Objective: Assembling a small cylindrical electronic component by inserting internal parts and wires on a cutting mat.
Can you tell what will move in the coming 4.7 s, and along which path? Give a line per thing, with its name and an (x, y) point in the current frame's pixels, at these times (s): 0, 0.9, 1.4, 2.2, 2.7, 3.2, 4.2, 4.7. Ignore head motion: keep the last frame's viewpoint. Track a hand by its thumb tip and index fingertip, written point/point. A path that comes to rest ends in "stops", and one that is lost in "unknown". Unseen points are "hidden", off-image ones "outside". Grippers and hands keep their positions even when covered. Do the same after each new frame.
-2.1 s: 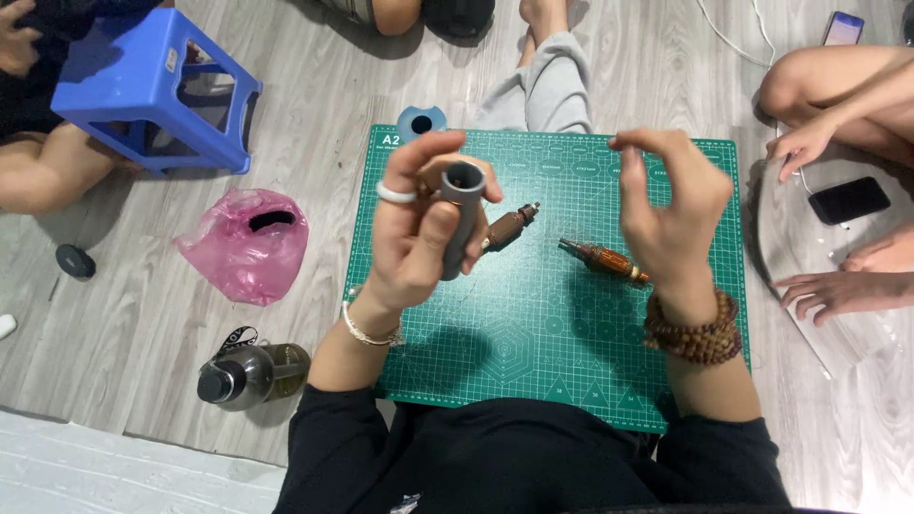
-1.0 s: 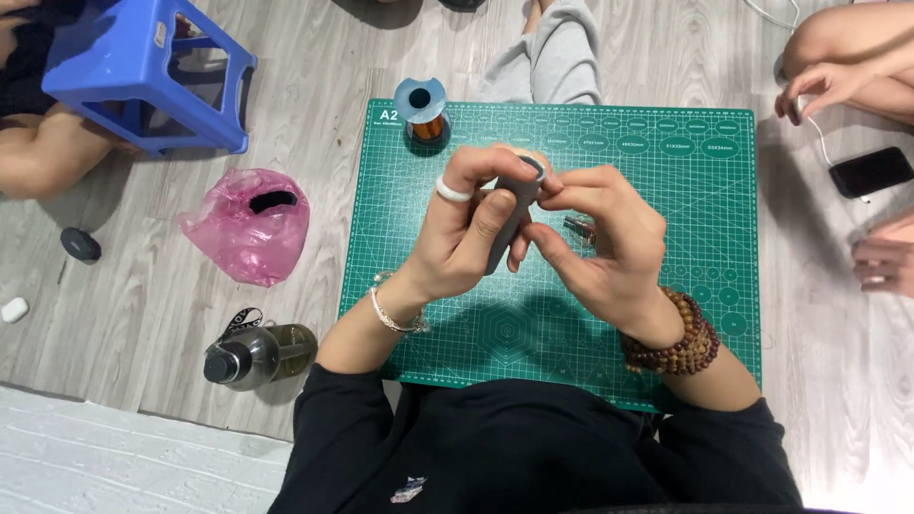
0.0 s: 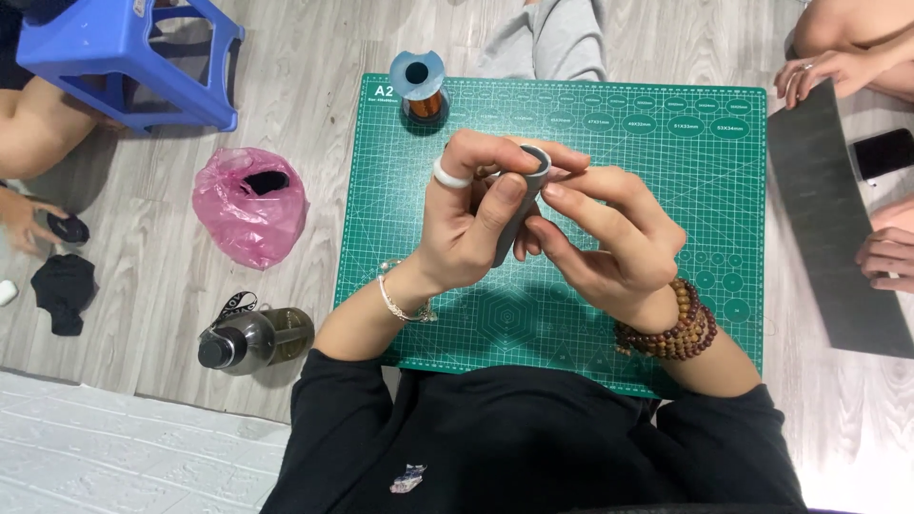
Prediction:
gray plastic tube: (517, 204) (516, 212) (521, 212) (517, 219) (512, 225) (508, 222) (520, 229) (517, 223)
thin copper wire piece: hidden hidden (540, 200) (536, 207) (525, 214) (519, 214) (527, 217) (534, 209)
left hand: (512, 175)/(531, 166) (513, 182)/(533, 171) (518, 177)/(537, 170) (508, 183)/(532, 174) (493, 193)/(526, 183) (491, 206)/(527, 177) (510, 212)/(540, 190) (508, 203)/(539, 185)
right hand: (533, 209)/(548, 185) (528, 223)/(560, 183) (541, 205)/(546, 197) (548, 211)/(550, 205) (546, 219)/(544, 214) (535, 217)/(530, 211) (556, 205)/(556, 203) (561, 203)/(582, 195)

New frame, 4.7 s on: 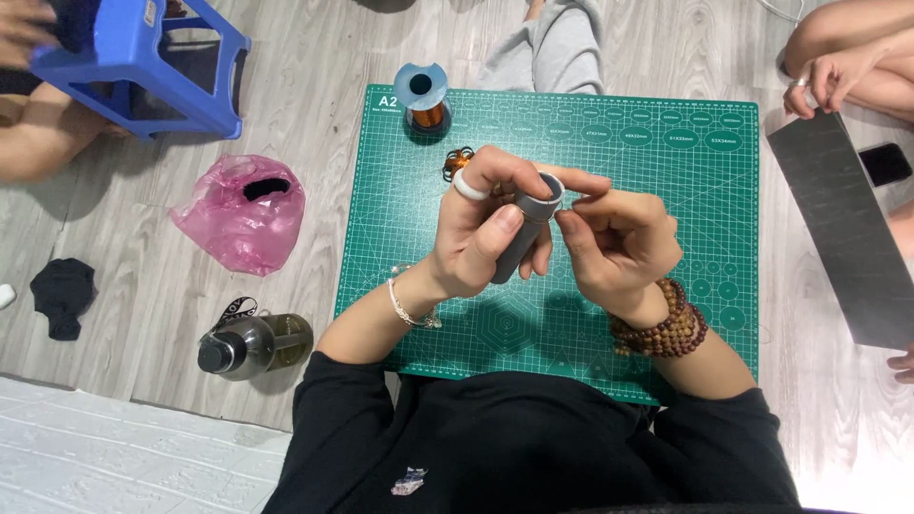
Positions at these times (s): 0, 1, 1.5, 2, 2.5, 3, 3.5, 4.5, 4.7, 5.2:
gray plastic tube: (526, 228) (519, 226) (520, 229) (521, 227) (518, 227) (524, 230) (520, 233) (530, 191) (535, 186) (541, 201)
thin copper wire piece: (540, 216) (538, 214) (537, 212) (536, 210) (528, 207) (541, 206) (530, 218) (539, 182) (547, 176) (556, 194)
left hand: (518, 209)/(547, 193) (503, 195)/(543, 186) (505, 199)/(545, 190) (501, 194)/(541, 185) (502, 189)/(540, 186) (517, 202)/(549, 192) (535, 232)/(550, 195) (533, 198)/(558, 132) (543, 197)/(558, 120) (563, 214)/(573, 145)
right hand: (564, 211)/(585, 204) (578, 217)/(559, 199) (567, 205)/(542, 209) (553, 210)/(542, 203) (549, 216)/(542, 204) (583, 202)/(574, 193) (566, 207)/(567, 212) (566, 197)/(568, 159) (577, 204)/(635, 119) (585, 192)/(587, 181)

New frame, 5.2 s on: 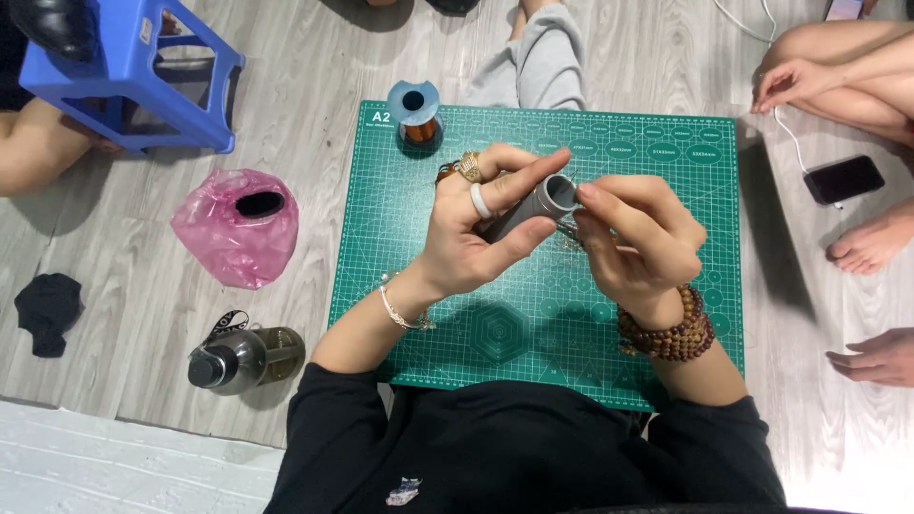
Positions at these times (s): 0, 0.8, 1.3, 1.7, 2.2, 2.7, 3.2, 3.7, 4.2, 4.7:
gray plastic tube: (531, 210) (527, 209) (520, 201) (524, 187) (496, 171) (498, 173) (489, 171) (466, 163) (456, 173) (505, 208)
thin copper wire piece: (546, 203) (542, 200) (516, 205) (516, 195) (489, 174) (492, 173) (487, 158) (465, 175) (488, 199) (517, 229)
left hand: (552, 222)/(561, 155) (541, 215)/(546, 157) (536, 208)/(520, 167) (532, 200)/(541, 138) (510, 183)/(504, 115) (518, 182)/(512, 114) (494, 169)/(494, 107) (499, 163)/(481, 107) (460, 151)/(447, 139) (496, 218)/(476, 204)
right hand: (574, 201)/(575, 190) (554, 218)/(566, 201) (546, 222)/(560, 189) (561, 214)/(576, 204) (546, 222)/(555, 224) (563, 191)/(572, 194) (562, 211)/(572, 211) (584, 193)/(587, 190) (579, 199)/(585, 201) (541, 176)/(530, 151)

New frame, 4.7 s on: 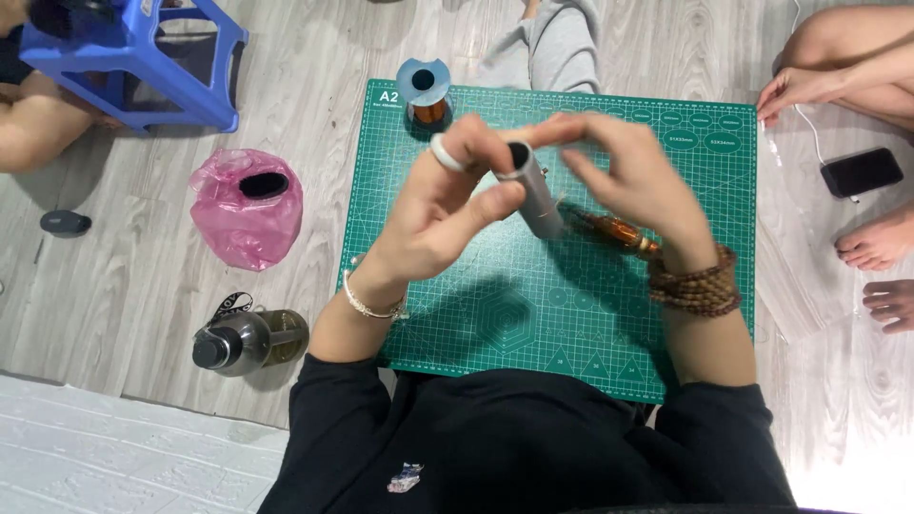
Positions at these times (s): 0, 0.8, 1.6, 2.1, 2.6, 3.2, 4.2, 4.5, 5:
gray plastic tube: (531, 190) (575, 195) (565, 228) (576, 248) (601, 160) (613, 183) (616, 218) (621, 244) (630, 251)
thin copper wire piece: (543, 213) (567, 186) (592, 212) (577, 221) (558, 166) (586, 187) (600, 213) (603, 225) (588, 225)
left hand: (522, 201)/(501, 185) (572, 204)/(555, 185) (552, 212)/(544, 211) (558, 232)/(551, 225) (554, 177)/(554, 165) (574, 195)/(575, 188) (583, 229)/(584, 217) (576, 249)/(580, 240) (566, 250)/(567, 234)
right hand: (564, 160)/(553, 134) (576, 199)/(573, 171) (617, 218)/(621, 209) (598, 200)/(608, 192) (532, 216)/(538, 209) (589, 206)/(596, 203) (608, 208)/(622, 198) (617, 203)/(623, 196) (557, 182)/(554, 180)

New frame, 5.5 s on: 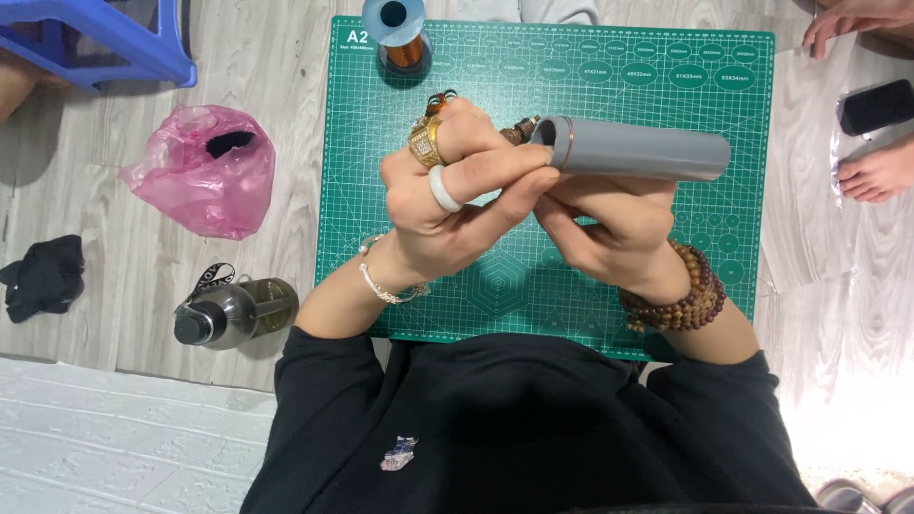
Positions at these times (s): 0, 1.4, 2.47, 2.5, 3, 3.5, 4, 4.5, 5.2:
gray plastic tube: (633, 150) (603, 161) (609, 175) (610, 175) (612, 177) (609, 179) (616, 182) (619, 177) (567, 119)
thin copper wire piece: (568, 143) (596, 154) (591, 161) (592, 161) (592, 165) (591, 167) (599, 169) (588, 164) (613, 128)
left hand: (550, 174)/(551, 162) (577, 172)/(572, 159) (571, 187)/(575, 172) (571, 187)/(575, 172) (576, 193)/(579, 179) (574, 197)/(571, 183) (572, 199)/(573, 186) (568, 190)/(567, 177) (514, 145)/(501, 131)
right hand: (540, 198)/(538, 199) (602, 158)/(610, 152) (602, 142)/(613, 139) (602, 143)/(614, 141) (605, 156)/(615, 153) (588, 176)/(625, 168) (597, 183)/(628, 169) (575, 190)/(599, 127) (647, 160)/(627, 115)

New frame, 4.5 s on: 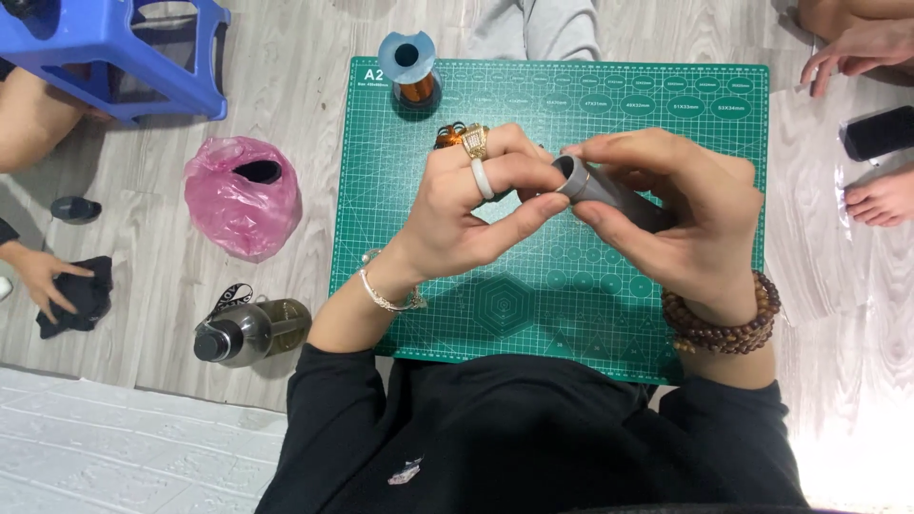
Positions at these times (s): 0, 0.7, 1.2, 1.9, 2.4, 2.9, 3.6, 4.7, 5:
gray plastic tube: (611, 194) (562, 142) (510, 99) (568, 113) (585, 131) (600, 137) (600, 150) (628, 228) (637, 234)
thin copper wire piece: (583, 183) (608, 151) (586, 154) (549, 159) (559, 162) (573, 167) (556, 174) (599, 218) (593, 219)
left hand: (564, 207)/(563, 195) (514, 166)/(502, 153) (465, 128)/(459, 122) (546, 168)/(536, 155) (528, 166)/(521, 154) (542, 182)/(536, 167) (543, 186)/(538, 170) (578, 251)/(568, 235) (573, 259)/(564, 237)
right hand: (572, 207)/(591, 150) (640, 180)/(620, 140) (653, 147)/(642, 145) (559, 152)/(575, 138) (585, 170)/(600, 159) (606, 170)/(623, 159) (578, 154)/(602, 129) (633, 182)/(646, 165) (588, 172)/(592, 161)

